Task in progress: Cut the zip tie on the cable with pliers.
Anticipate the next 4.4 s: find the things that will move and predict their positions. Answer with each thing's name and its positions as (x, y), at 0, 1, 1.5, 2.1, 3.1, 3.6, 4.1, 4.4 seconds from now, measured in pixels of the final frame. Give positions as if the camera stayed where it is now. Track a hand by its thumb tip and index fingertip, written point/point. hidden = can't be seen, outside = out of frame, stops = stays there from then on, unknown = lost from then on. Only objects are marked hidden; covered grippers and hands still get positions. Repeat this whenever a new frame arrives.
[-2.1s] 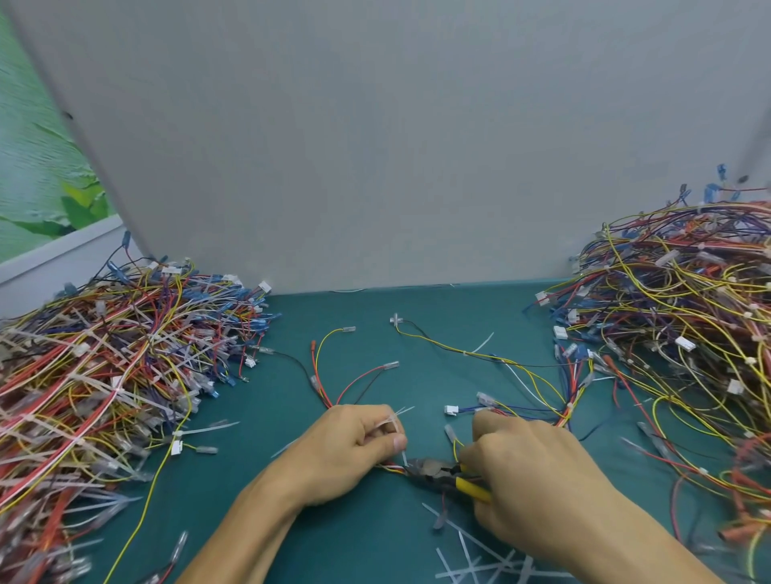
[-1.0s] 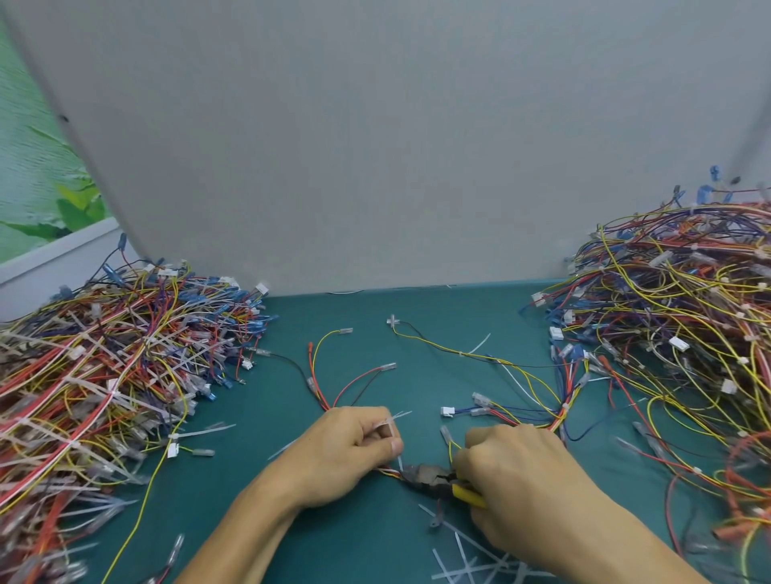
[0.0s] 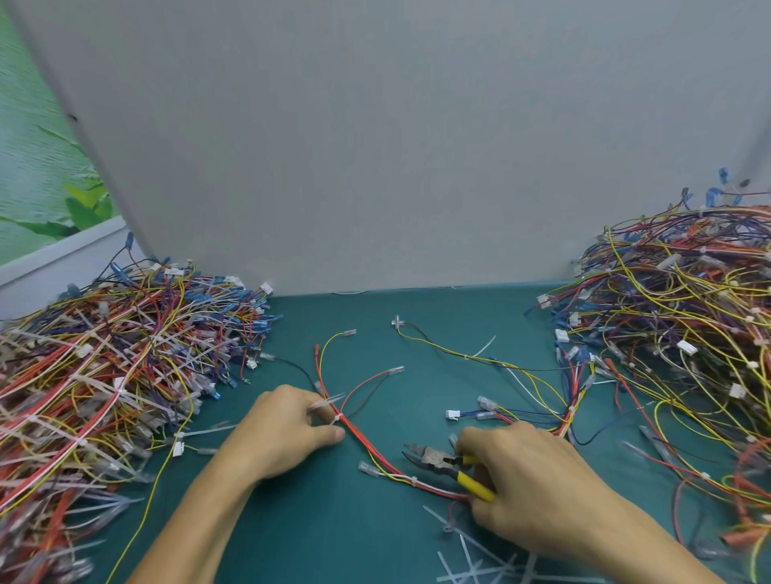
yellow-handled cutting pliers: (455, 471) (468, 476) (472, 479) (477, 462) (390, 450) stops
red and yellow cable bundle: (443, 492) (455, 498) (459, 502) (473, 530) stops
bunch of white zip tie offcuts: (323, 403) (310, 379) (330, 409) (346, 408) (339, 397) stops
left hand: (342, 424)/(333, 430) (334, 428)/(360, 404) (340, 409)/(355, 410) (360, 421)/(350, 434) (358, 409)/(350, 421) (359, 408)/(349, 421) (363, 410)/(344, 426) (359, 406)/(338, 423)
right hand: (469, 484)/(474, 457) (486, 495)/(501, 484) (494, 497)/(492, 471) (494, 483)/(519, 472) (411, 456)/(421, 449) (412, 461)/(427, 452) (413, 448)/(414, 443) (415, 449)/(413, 446)

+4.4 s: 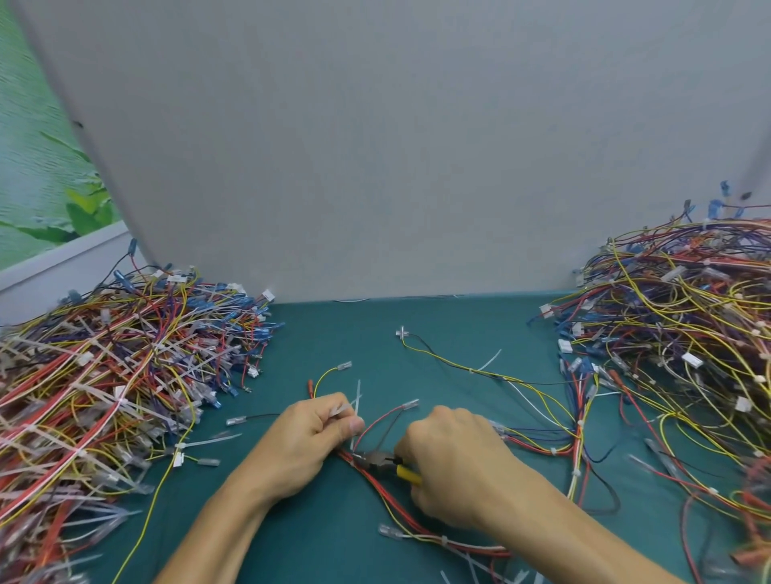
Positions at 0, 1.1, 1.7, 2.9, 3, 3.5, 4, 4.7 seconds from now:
yellow-handled cutting pliers: (396, 467) (476, 369) (468, 430) (505, 403) (501, 422) (486, 452) (482, 459) (477, 457)
red and yellow cable bundle: (475, 548) (481, 548) (477, 557) (471, 569) stops
bunch of white zip tie offcuts: (342, 409) (315, 365) (407, 433) (398, 417) (395, 413) (401, 418) (408, 427) (404, 422)
left hand: (362, 418)/(340, 435) (340, 357)/(358, 369) (427, 423)/(430, 449) (423, 423)/(419, 439) (420, 423)/(418, 438) (427, 426)/(423, 439) (430, 435)/(428, 446) (427, 429)/(421, 445)
right hand: (419, 463)/(417, 459) (473, 392)/(482, 378) (455, 437)/(454, 424) (515, 401)/(494, 387) (516, 418)/(492, 406) (513, 439)/(498, 440) (514, 448)/(499, 450) (501, 446)/(495, 450)

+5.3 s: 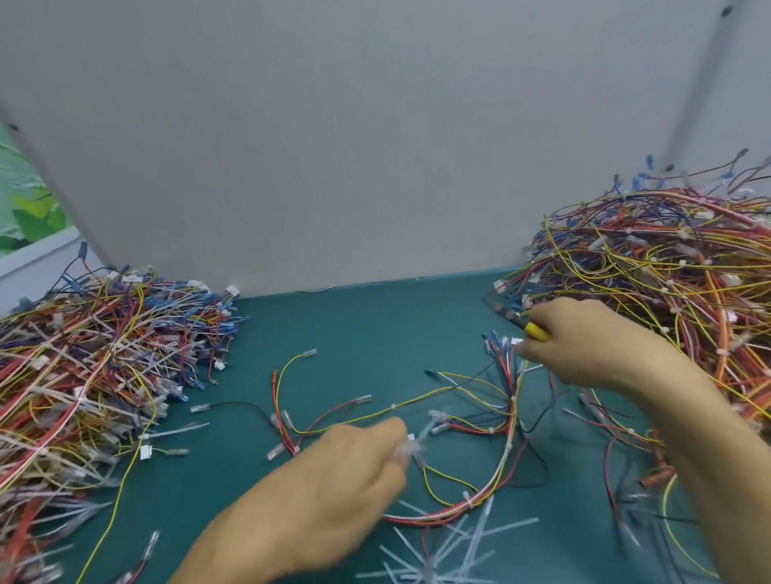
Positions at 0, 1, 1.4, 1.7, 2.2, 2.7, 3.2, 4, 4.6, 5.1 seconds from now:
yellow-handled cutting pliers: (528, 326) (490, 388) (507, 319) (525, 311) (524, 303) (536, 300) (522, 296) (536, 290) (495, 306) (463, 325)
red and yellow cable bundle: (434, 518) (424, 522) (396, 422) (387, 391) (381, 375) (385, 374) (383, 405) (420, 398) (447, 373) (417, 345)
left hand: (411, 440)/(385, 468) (340, 455)/(292, 480) (302, 370)/(303, 386) (300, 331)/(301, 330) (291, 327)/(284, 321) (295, 327)/(293, 314) (297, 334)/(307, 337) (302, 347)/(304, 365) (473, 390)/(476, 371) (433, 359)/(443, 347)
right hand: (512, 341)/(545, 349) (495, 421)/(515, 393) (480, 333)/(493, 327) (479, 312)/(494, 302) (479, 311)/(492, 302) (487, 299)/(505, 297) (473, 304)/(489, 295) (488, 295)/(507, 293) (451, 323)/(454, 304) (425, 317)/(448, 339)

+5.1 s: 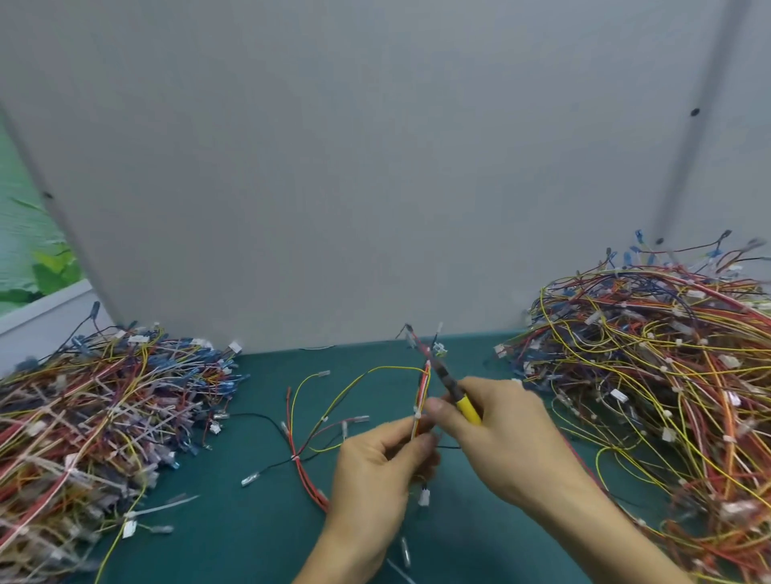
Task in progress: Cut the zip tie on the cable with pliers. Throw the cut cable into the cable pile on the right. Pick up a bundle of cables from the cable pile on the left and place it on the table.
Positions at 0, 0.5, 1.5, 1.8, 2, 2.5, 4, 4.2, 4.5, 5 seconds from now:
yellow-handled cutting pliers: (463, 403) (528, 362) (654, 186) (692, 133) (667, 268) (654, 204) (439, 467) stops
red and yellow cable bundle: (416, 430) (461, 417) outside (752, 313) (700, 406) hidden hidden hidden hidden hidden
red and yellow cable bundle: hidden hidden hidden hidden hidden hidden hidden hidden (108, 411) (173, 400)
left hand: (432, 437)/(443, 425) (419, 422)/(410, 397) (383, 459)/(373, 434) (385, 461)/(375, 436) (384, 464)/(375, 439) (383, 462)/(373, 438) (131, 384)/(118, 367) (122, 417)/(115, 417) (133, 405)/(140, 392) (248, 309)/(250, 296)
right hand: (425, 394)/(448, 417) (493, 351)/(489, 363) outside (683, 138)/(668, 134) (668, 269)/(660, 271) (613, 210)/(654, 192) (442, 530)/(450, 489) (417, 503)/(428, 468) (449, 552)/(450, 496) (419, 471)/(432, 436)

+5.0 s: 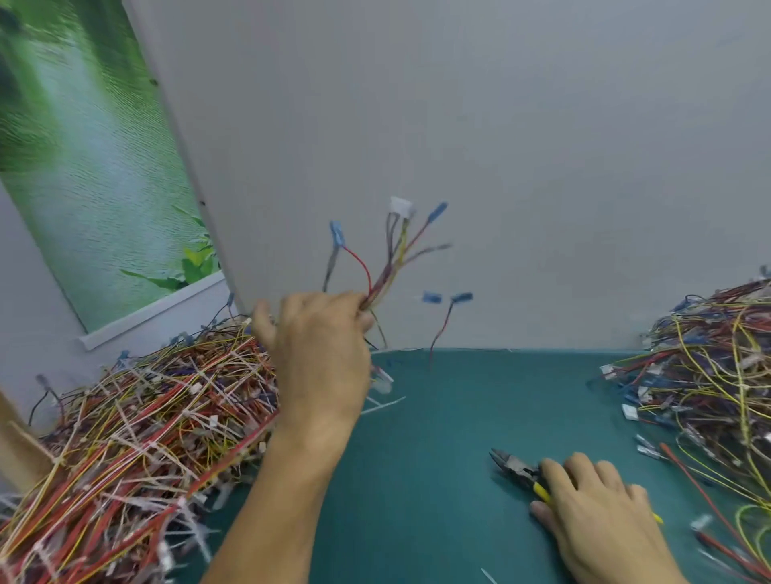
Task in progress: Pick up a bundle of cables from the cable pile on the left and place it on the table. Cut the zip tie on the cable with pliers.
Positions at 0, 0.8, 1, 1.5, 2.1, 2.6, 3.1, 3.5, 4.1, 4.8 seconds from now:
yellow-handled cutting pliers: (538, 485) (591, 443) (589, 444) (615, 425) (704, 410) (689, 337) (650, 419) (680, 436) (524, 545) (603, 334)
red and yellow cable bundle: (301, 379) (414, 539) (435, 523) (458, 451) (488, 411) (469, 334) (466, 421) (468, 442) (459, 442) (461, 427)
left hand: (365, 305)/(366, 293) (560, 440)/(556, 423) (577, 459)/(555, 410) (621, 538)/(597, 515) (353, 376)/(361, 371) (333, 314)/(337, 309) (339, 372)/(348, 373) (344, 386)/(344, 385) (337, 374)/(340, 372) (342, 398)/(333, 394)
right hand: (516, 485)/(529, 452) (544, 428)/(532, 435) (542, 430)/(516, 438) (588, 377)/(580, 384) (652, 375)/(647, 379) (638, 324)/(632, 309) (612, 419)/(620, 429) (648, 479)/(668, 431) (568, 541)/(551, 554) (596, 358)/(589, 367)

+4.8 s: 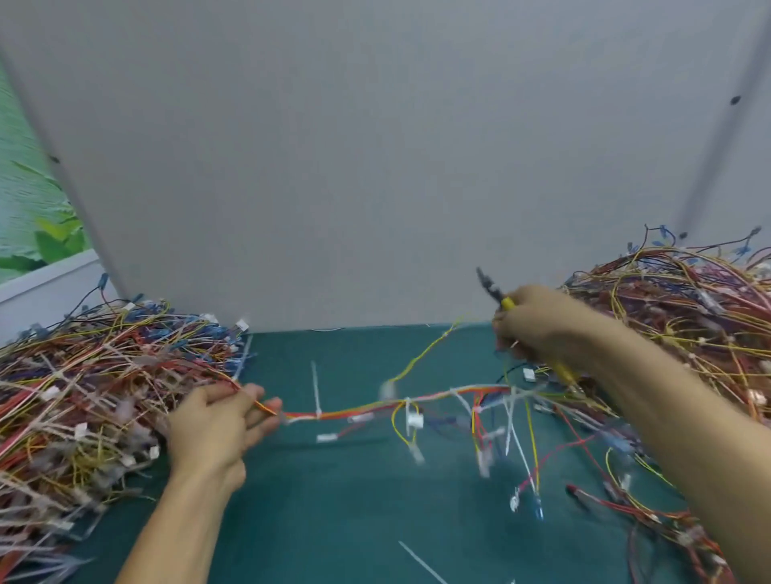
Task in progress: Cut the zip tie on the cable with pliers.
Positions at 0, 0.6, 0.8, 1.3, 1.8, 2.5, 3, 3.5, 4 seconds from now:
yellow-handled cutting pliers: (508, 306) (521, 341) (506, 396) (481, 436) (459, 444) (443, 455) (400, 420) (437, 398) (498, 449)
red and yellow cable bundle: (379, 406) (388, 456) (390, 463) (375, 533) (362, 536) (364, 525) stops
left hand: (251, 388)/(239, 385) (274, 424)/(270, 420) (278, 430)/(274, 431) (299, 440)/(297, 428) (304, 451)/(306, 431) (281, 426)/(295, 410) (281, 432)/(291, 417) (293, 447)/(299, 433) (292, 451)/(296, 440)
right hand: (503, 328)/(496, 338) (504, 355)/(521, 351) (494, 418)/(506, 407) (484, 455)/(480, 441) (464, 449)/(463, 444) (449, 451)/(428, 442) (416, 417)/(412, 418) (440, 407)/(437, 403) (506, 457)/(499, 445)

